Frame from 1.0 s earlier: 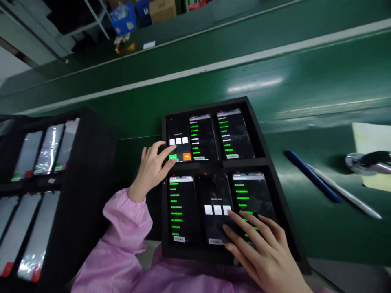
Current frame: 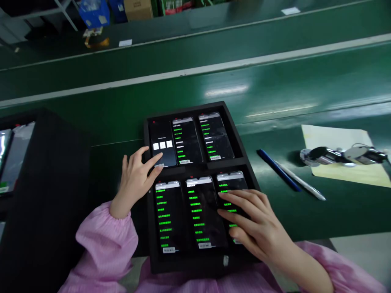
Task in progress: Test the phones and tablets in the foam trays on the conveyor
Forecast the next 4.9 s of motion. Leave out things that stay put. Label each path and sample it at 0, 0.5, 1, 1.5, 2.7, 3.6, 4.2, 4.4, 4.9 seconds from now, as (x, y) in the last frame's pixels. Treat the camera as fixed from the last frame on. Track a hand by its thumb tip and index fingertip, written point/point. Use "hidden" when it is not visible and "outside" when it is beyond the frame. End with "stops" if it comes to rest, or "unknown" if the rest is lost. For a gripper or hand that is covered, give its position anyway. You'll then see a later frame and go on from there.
left hand: (160, 165)/(160, 154) (159, 164)/(160, 154) (158, 162)/(156, 149) (183, 167)/(182, 153) (181, 152)/(178, 139) (186, 167)/(184, 153) stops
right hand: (229, 225)/(220, 212) (232, 160)/(222, 154) (225, 136)/(215, 137) (231, 151)/(223, 150) (230, 153)/(223, 150) (227, 149)/(220, 148) (253, 197)/(238, 189) (261, 238)/(245, 221) (255, 245)/(246, 222)

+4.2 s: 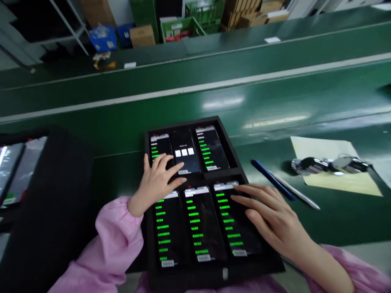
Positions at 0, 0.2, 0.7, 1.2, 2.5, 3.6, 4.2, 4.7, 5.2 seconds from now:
left hand: (184, 179)/(182, 165) (183, 179)/(182, 165) (183, 178)/(182, 165) (184, 178)/(181, 163) (134, 213)/(139, 199) (158, 166)/(163, 158) (155, 172)/(159, 163) (155, 174)/(152, 163) (156, 178)/(155, 164)
right hand: (246, 208)/(233, 200) (256, 249)/(241, 233) (252, 258)/(243, 234) (214, 272)/(208, 247) (172, 261)/(172, 228) (223, 160)/(214, 157) (229, 161)/(218, 159) (221, 163)/(215, 158) (222, 163)/(217, 157)

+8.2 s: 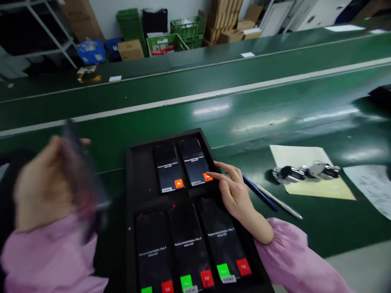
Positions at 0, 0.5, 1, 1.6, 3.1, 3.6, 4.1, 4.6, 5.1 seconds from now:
black smartphone with barcode sticker: hidden hidden (141, 164) (145, 170) stops
black smartphone with barcode sticker: (169, 167) (169, 167) (169, 167) (169, 167) (176, 162) (171, 167) stops
right hand: (220, 180)/(206, 174) (218, 178)/(204, 174) outside/(219, 286) outside/(157, 279) (162, 134)/(164, 142) (162, 173)/(162, 173) (218, 179)/(205, 176) (208, 181)/(198, 178) (205, 186)/(197, 179)

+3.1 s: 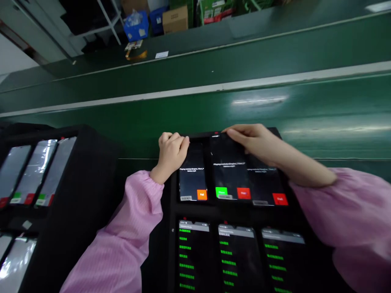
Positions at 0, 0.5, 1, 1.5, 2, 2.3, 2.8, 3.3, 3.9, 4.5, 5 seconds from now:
black smartphone with barcode sticker: (230, 166) (226, 173) stops
left hand: (187, 137)/(189, 147) (180, 159)/(184, 154) (176, 197)/(180, 184) (178, 202)/(179, 186) (179, 202)/(180, 187) (179, 203)/(180, 187) (179, 204)/(180, 190) (180, 205)/(181, 194) (181, 207)/(185, 194) (180, 205)/(181, 193) (174, 253)/(179, 238)
right hand: (224, 128)/(220, 138) (224, 183)/(219, 180) (340, 227)/(302, 209) (297, 213)/(271, 199) (288, 217)/(268, 201) (310, 222)/(282, 205) (305, 215)/(278, 199) (293, 205)/(265, 192) (296, 210)/(266, 200) (294, 209)/(266, 200) outside/(301, 272)

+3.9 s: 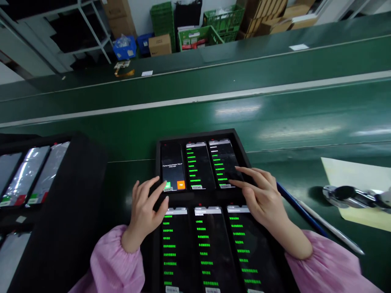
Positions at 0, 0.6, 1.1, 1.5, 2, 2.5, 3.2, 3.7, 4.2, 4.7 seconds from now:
left hand: (164, 196)/(167, 184) (163, 194)/(163, 183) (158, 234)/(162, 220) (177, 232)/(178, 223) (168, 242)/(172, 230) (163, 237)/(166, 225) (199, 237)/(200, 224) (196, 227)/(197, 215) (171, 162)/(166, 157) (172, 163)/(165, 152)
right hand: (244, 185)/(228, 182) (242, 183)/(228, 182) (273, 238)/(249, 228) (258, 244)/(244, 235) (249, 235)/(237, 214) (257, 238)/(241, 223) (242, 236)/(234, 222) (203, 159)/(198, 152) (194, 152)/(193, 151) (191, 152)/(190, 154)

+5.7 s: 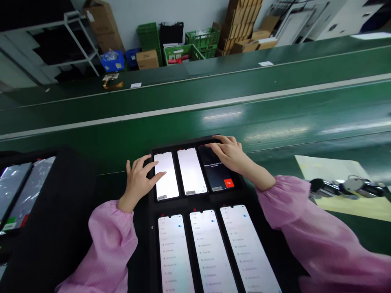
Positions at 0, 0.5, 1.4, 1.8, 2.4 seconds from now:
right hand: (210, 144)/(203, 146) (225, 158)/(213, 164) (214, 147)/(205, 153) (207, 152)/(203, 156) (207, 151)/(202, 152)

